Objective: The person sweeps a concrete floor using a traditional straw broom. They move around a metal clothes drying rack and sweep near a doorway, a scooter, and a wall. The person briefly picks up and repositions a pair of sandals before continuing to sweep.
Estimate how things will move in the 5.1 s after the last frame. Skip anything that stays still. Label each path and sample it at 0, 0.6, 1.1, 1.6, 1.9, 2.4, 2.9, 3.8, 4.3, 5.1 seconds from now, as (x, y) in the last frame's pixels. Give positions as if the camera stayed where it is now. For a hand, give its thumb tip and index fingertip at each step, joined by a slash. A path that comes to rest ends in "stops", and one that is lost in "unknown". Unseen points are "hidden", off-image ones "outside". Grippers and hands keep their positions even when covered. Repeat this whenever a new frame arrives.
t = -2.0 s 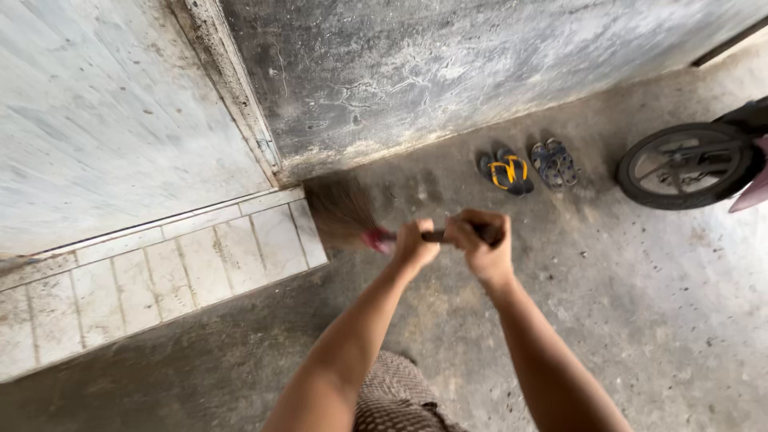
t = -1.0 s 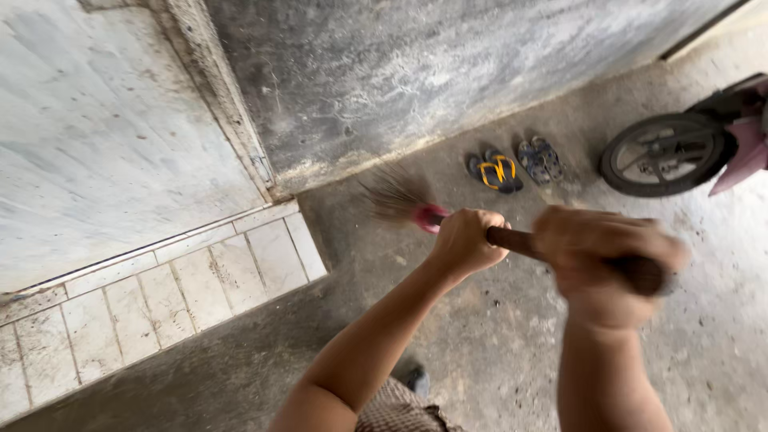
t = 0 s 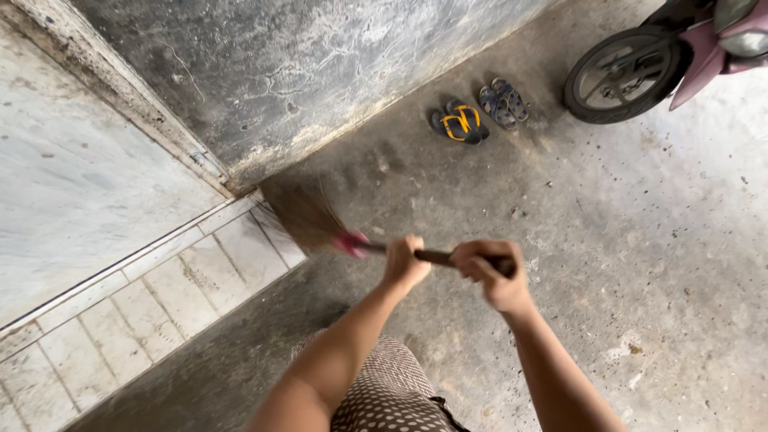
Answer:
straw broom with wooden handle: (358, 245) (458, 270) (545, 318) (516, 222) (408, 164) (431, 151) (638, 199) (545, 28) (534, 63) (534, 63)
left hand: (425, 245)/(416, 253) (581, 331)/(567, 337) (540, 332)/(533, 338) (640, 242)/(623, 243) (469, 171)/(462, 177) (501, 153)/(494, 159) (669, 124)/(672, 122) (484, 72)/(478, 54) (461, 104)/(468, 92) (450, 134)/(457, 130)
right hand: (469, 258)/(458, 265) outside (540, 359)/(547, 370) outside (499, 173)/(498, 177) (542, 129)/(542, 137) outside/(685, 3) outside (509, 15)/(516, 1) (503, 106)/(522, 111)

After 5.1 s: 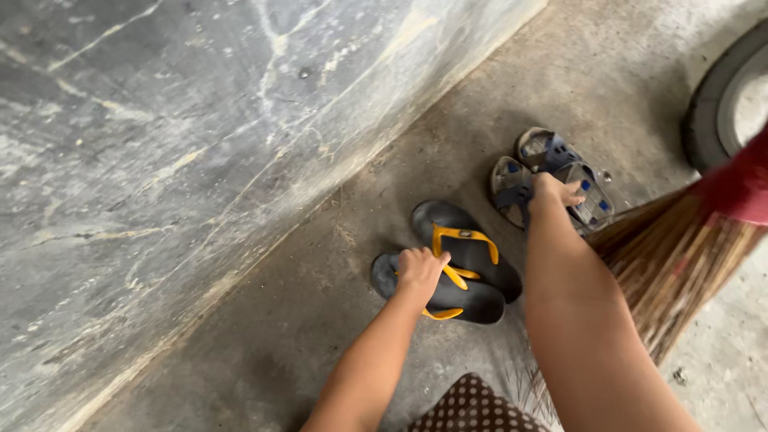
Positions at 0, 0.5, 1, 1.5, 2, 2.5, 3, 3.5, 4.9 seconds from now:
straw broom with wooden handle: (738, 192) (738, 192) (738, 192) (738, 192) (738, 192) (738, 192) (738, 192) outside outside
black flip-flops with yellow straps: (450, 271) (341, 283) (198, 422) outside outside stops
gray and blue sandals: (552, 182) (482, 185) (335, 289) outside outside outside outside stops
left hand: (426, 271)/(441, 255) (342, 273)/(349, 266) (217, 409)/(233, 396) outside outside outside/(156, 418) (523, 372)/(457, 189) unknown
right hand: (539, 177)/(584, 185) (488, 172)/(493, 173) (348, 260)/(361, 254) outside/(171, 430) (216, 425)/(177, 411) (255, 360)/(248, 327) unknown

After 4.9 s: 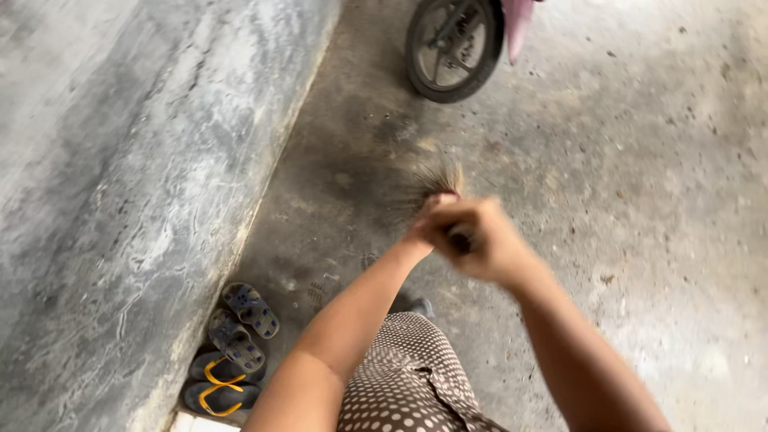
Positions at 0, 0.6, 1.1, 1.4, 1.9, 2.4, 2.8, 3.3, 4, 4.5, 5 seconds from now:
straw broom with wooden handle: (442, 197) (470, 250) (468, 186) (414, 212) (467, 153) (392, 131) (392, 105) (398, 99) (443, 144) (422, 146) (512, 164)
left hand: (474, 222)/(464, 222) (525, 252)/(518, 255) (586, 180)/(574, 196) (486, 205)/(477, 209) (549, 84)/(543, 96) (443, 75)/(435, 83) (424, 59)/(418, 65) (432, 61)/(424, 67) (470, 85)/(462, 92) (515, 78)/(502, 92) (540, 118)/(525, 123)
right hand: (434, 236)/(428, 237) (532, 237)/(540, 247) (727, 164)/(721, 183) (513, 190)/(515, 196) outside (446, 16)/(449, 27) (410, 14)/(424, 23) (419, 4)/(424, 12) (435, 45)/(445, 57) outside (522, 61)/(527, 76)

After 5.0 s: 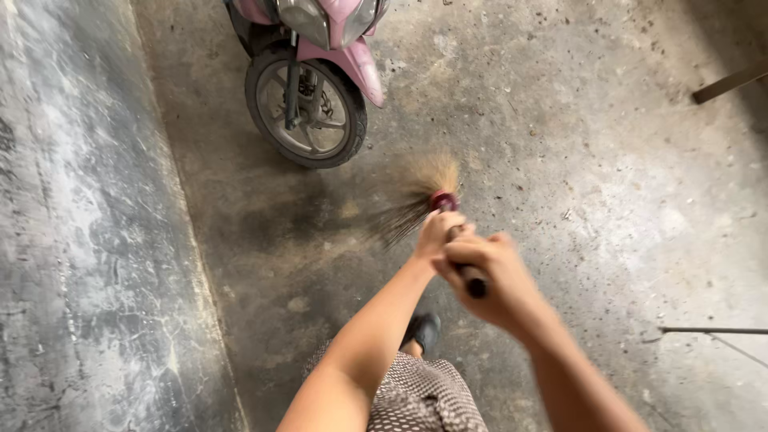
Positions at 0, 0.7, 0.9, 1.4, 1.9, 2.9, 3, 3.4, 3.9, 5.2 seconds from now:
straw broom with wooden handle: (444, 204) (432, 214) (510, 127) (469, 74) (547, 86) (449, 108) (465, 123) (499, 307) (489, 180) outside
left hand: (471, 227)/(459, 236) (476, 204)/(473, 206) (524, 160)/(510, 165) (523, 107)/(518, 109) (578, 167)/(565, 152) (425, 204)/(425, 198) (450, 230)/(448, 225) (441, 369)/(449, 374) (469, 273)/(471, 265) outside
right hand: (446, 264)/(463, 280) (511, 179)/(505, 190) (522, 158)/(540, 168) (583, 6)/(576, 14) (689, 138)/(644, 155) (448, 266)/(437, 263) (494, 337)/(472, 319) (494, 291)/(475, 308) (515, 376)/(500, 377) outside

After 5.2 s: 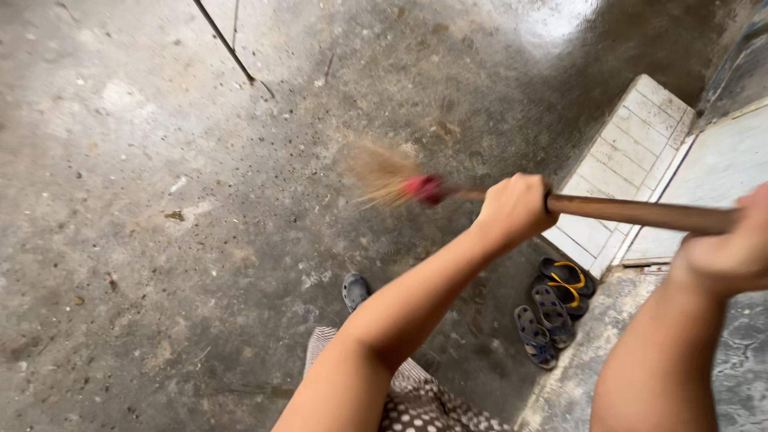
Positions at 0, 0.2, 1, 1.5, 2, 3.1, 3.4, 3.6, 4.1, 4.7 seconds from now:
straw broom with wooden handle: (434, 190) (455, 162) (440, 73) (279, 146) outside outside (293, 10) outside outside outside
left hand: (545, 204)/(537, 206) (502, 204)/(495, 196) (527, 95)/(520, 95) (362, 146)/(356, 147) outside outside (354, 31)/(353, 32) outside outside outside
right hand: (766, 168)/(754, 188) (574, 185)/(575, 200) (690, 5)/(679, 29) (423, 79)/(429, 88) outside outside outside outside outside outside

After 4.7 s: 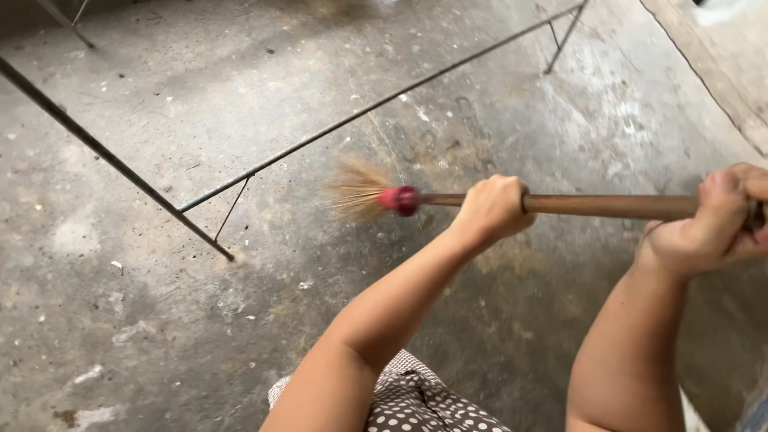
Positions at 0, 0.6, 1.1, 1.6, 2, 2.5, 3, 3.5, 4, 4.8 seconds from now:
straw broom with wooden handle: (409, 200) (294, 253) (224, 379) (294, 371) outside outside outside (128, 395) (330, 5) (254, 58)
left hand: (517, 206)/(516, 207) (402, 209)/(397, 208) (317, 333)/(310, 325) (418, 349)/(422, 347) outside outside (190, 382)/(183, 377) (252, 253)/(256, 243) (353, 19)/(347, 34) (304, 63)/(304, 62)
right hand: (710, 182)/(703, 196) (519, 133)/(515, 160) (346, 307)/(357, 316) outside outside outside (205, 393)/(224, 415) outside (135, 40)/(190, 55) outside

